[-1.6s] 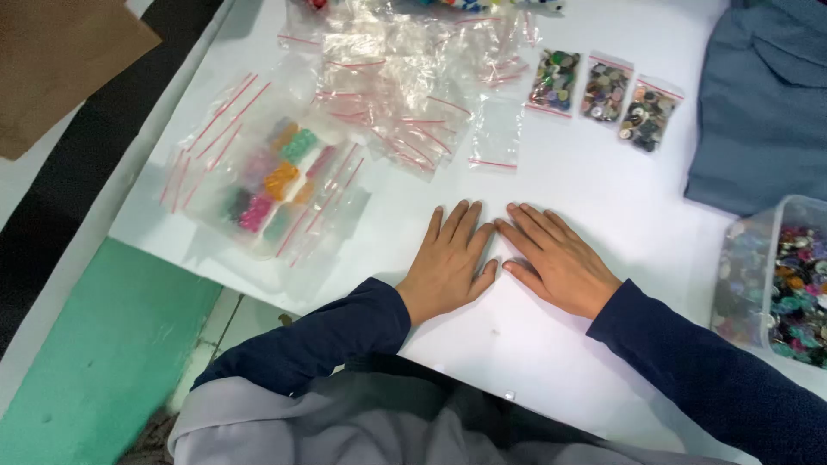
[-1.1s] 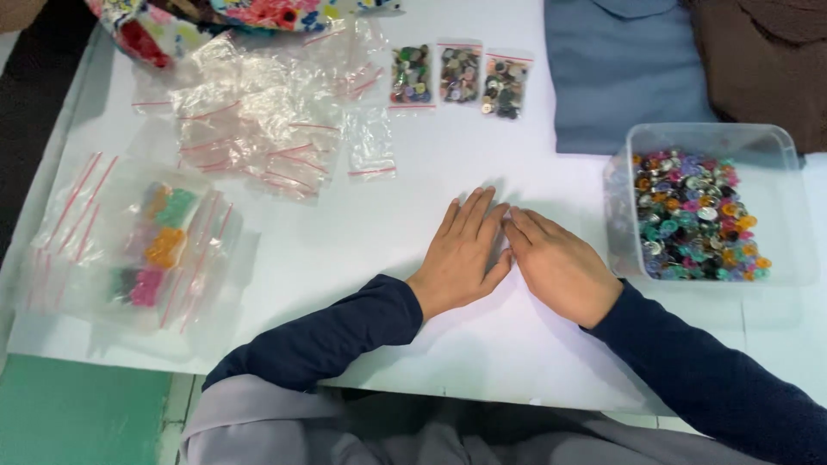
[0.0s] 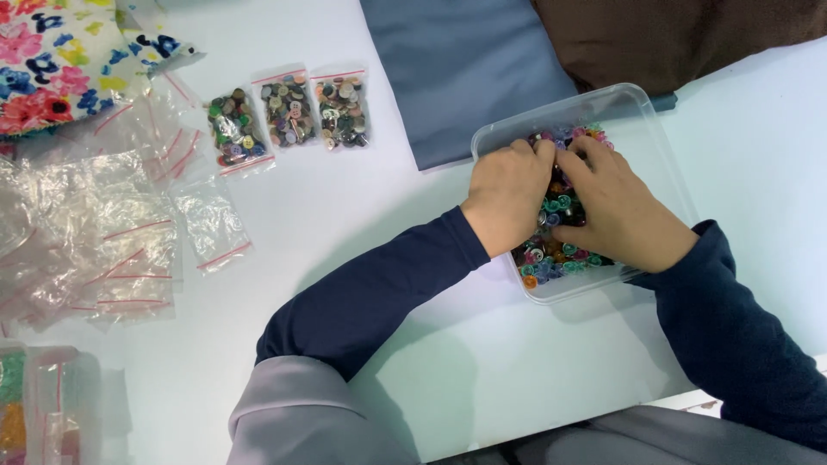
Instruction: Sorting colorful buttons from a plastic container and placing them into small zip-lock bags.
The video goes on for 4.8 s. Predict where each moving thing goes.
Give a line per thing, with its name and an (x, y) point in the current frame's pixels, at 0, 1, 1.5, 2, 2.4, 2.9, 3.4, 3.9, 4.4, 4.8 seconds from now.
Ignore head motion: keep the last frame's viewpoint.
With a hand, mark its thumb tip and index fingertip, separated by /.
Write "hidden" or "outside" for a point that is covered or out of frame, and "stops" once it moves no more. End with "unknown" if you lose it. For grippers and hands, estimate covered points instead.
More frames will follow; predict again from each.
left hand: (524, 214)/(538, 161) (547, 182)/(568, 160) (568, 175)/(584, 142) (546, 176)/(595, 168) (520, 182)/(547, 165) (517, 179)/(552, 166) (524, 204)/(546, 182) (531, 183)/(553, 177) (547, 167)/(556, 152) (506, 228)/(505, 216)
right hand: (556, 235)/(552, 164) (553, 191)/(560, 164) (587, 162)/(570, 135) (544, 230)/(525, 198) (564, 184)/(547, 167) (576, 191)/(570, 161) (548, 221)/(531, 202) (563, 206)/(549, 190) (545, 215)/(570, 208) (549, 193)/(562, 213)

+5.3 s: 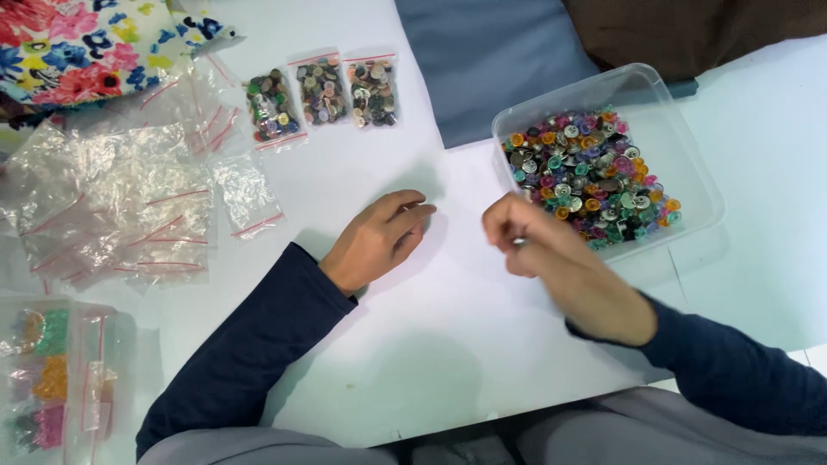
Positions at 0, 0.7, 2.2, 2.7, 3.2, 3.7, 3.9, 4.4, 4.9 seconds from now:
translucent teal button: hidden hidden hidden hidden hidden hidden hidden (566, 189) (497, 228)
left hand: (419, 221)/(429, 209) (416, 222)/(417, 213) (413, 224)/(412, 210) (414, 228)/(414, 207) (482, 214)/(487, 198) (513, 172)/(515, 174) (508, 168)/(510, 178) (535, 172)/(548, 157) (423, 195)/(424, 189)
right hand: (512, 259)/(489, 243) (439, 213)/(416, 181) (446, 215)/(436, 196) (445, 221)/(440, 201) (509, 238)/(503, 219) (569, 207)/(559, 194) (568, 212)/(563, 198) (570, 195)/(568, 186) (502, 231)/(484, 219)

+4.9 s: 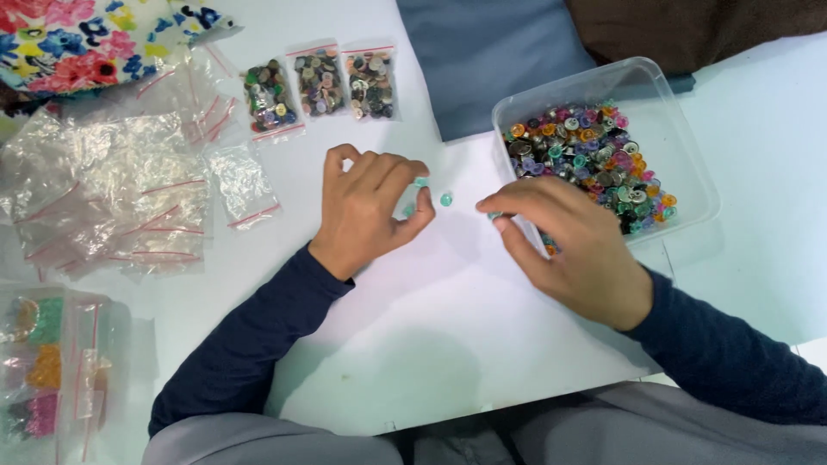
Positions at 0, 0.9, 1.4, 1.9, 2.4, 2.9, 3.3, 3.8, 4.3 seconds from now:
translucent teal button: (420, 182) (341, 226) (339, 227) hidden hidden hidden hidden hidden hidden
translucent teal button: (495, 216) (382, 217) stops
left hand: (422, 183)/(422, 178) (347, 235)/(346, 222) (345, 235)/(347, 222) (344, 235)/(346, 221) (345, 232)/(353, 212) (344, 232)/(354, 211) (349, 231)/(353, 210) (351, 228)/(353, 209) (364, 234)/(361, 216)
right hand: (499, 218)/(481, 206) (374, 222)/(376, 212) (374, 226)/(370, 207) (406, 214)/(405, 202) (409, 215)/(408, 201) (436, 207)/(421, 189) (440, 202)/(422, 189) (437, 201)/(420, 188) (426, 222)/(416, 194)

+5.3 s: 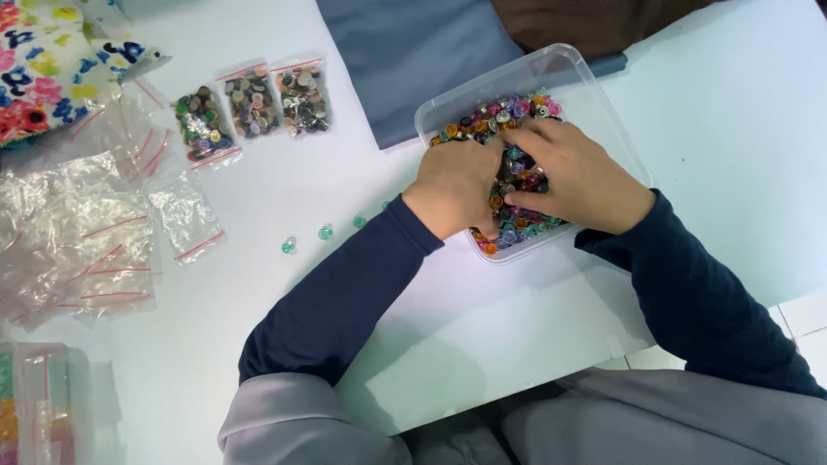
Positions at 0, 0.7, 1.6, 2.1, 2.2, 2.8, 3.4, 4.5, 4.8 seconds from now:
translucent teal button: hidden hidden (511, 170) (437, 215) (408, 247) (394, 222) stops
left hand: (490, 238)/(484, 164) (475, 151)/(474, 143) (493, 175)/(504, 167) (365, 224)/(362, 213) (366, 234)/(365, 221) (368, 237)/(365, 215) (368, 240)/(371, 212) (369, 243)/(371, 210) (384, 244)/(389, 217)
right hand: (506, 199)/(505, 137) (546, 145)/(527, 133) (519, 177)/(512, 167) (436, 221)/(431, 207) (412, 256)/(399, 233) (399, 230)/(383, 215) (393, 228)/(375, 204) (391, 234)/(377, 200) (403, 273)/(388, 239)

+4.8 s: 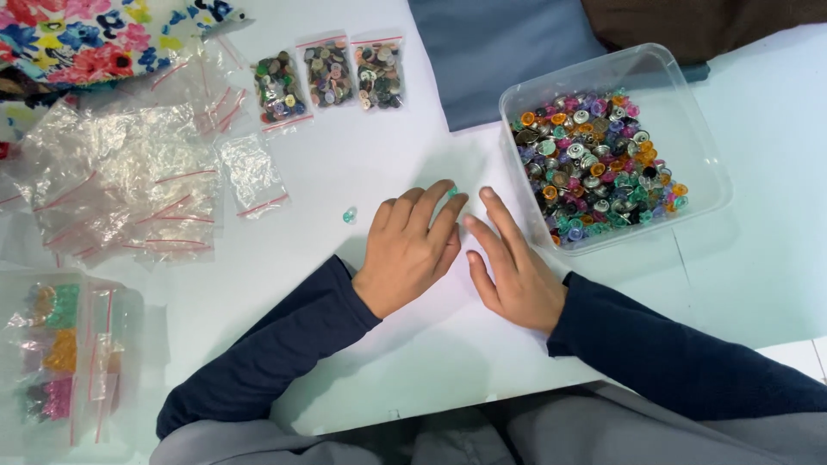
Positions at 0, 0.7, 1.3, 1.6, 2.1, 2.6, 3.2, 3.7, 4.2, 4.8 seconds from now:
translucent teal button: hidden hidden hidden (562, 142) (564, 141) (566, 140) (350, 216) (342, 226) stops
translucent teal button: hidden hidden (594, 164) (609, 155) (611, 154) (609, 159) (396, 264) (389, 221) stops
left hand: (452, 222)/(463, 196) (558, 246)/(559, 179) (554, 179)/(540, 171) (569, 145)/(554, 157) (584, 152)/(577, 144) (564, 149)/(597, 100) (360, 219)/(354, 210) (356, 235)/(348, 221) (356, 237)/(345, 203) (356, 238)/(352, 211)
right hand: (471, 252)/(465, 216) (618, 203)/(622, 164) (586, 193)/(586, 155) (607, 173)/(590, 152) (612, 168)/(588, 156) (613, 167)/(601, 137) (402, 267)/(391, 259) (398, 227)/(383, 212) (390, 228)/(362, 205) (392, 224)/(371, 206)

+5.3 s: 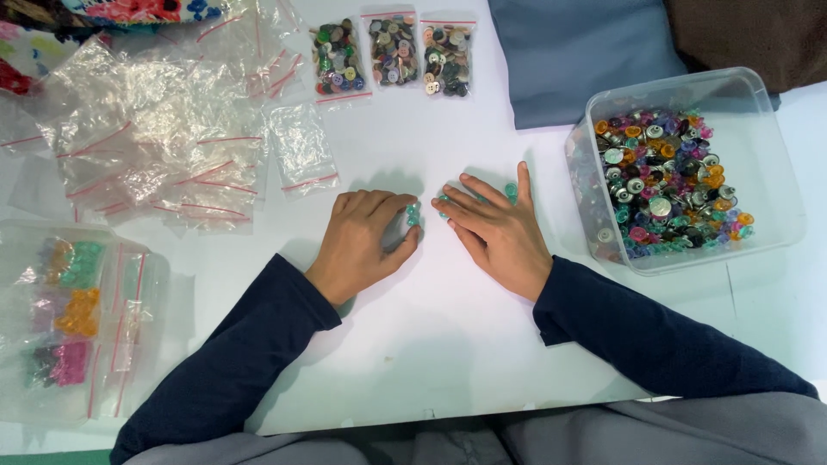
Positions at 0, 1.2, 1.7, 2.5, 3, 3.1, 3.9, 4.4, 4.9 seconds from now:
translucent teal button: hidden hidden hidden hidden hidden hidden (712, 180) (676, 186) (630, 194)
left hand: (415, 227)/(413, 202) (427, 229)/(418, 190) (660, 223)/(662, 189) (596, 217)/(598, 201) (642, 192)/(624, 207) (642, 190)/(622, 209) (672, 190)/(675, 189) (689, 196)/(685, 192) (626, 206)/(611, 183)
right hand: (449, 222)/(434, 206) (480, 222)/(480, 187) (729, 204)/(722, 169) (641, 244)/(650, 188) (695, 198)/(671, 164) (698, 196)/(673, 162) (705, 193)/(694, 166) (688, 203)/(684, 170) (631, 217)/(638, 181)

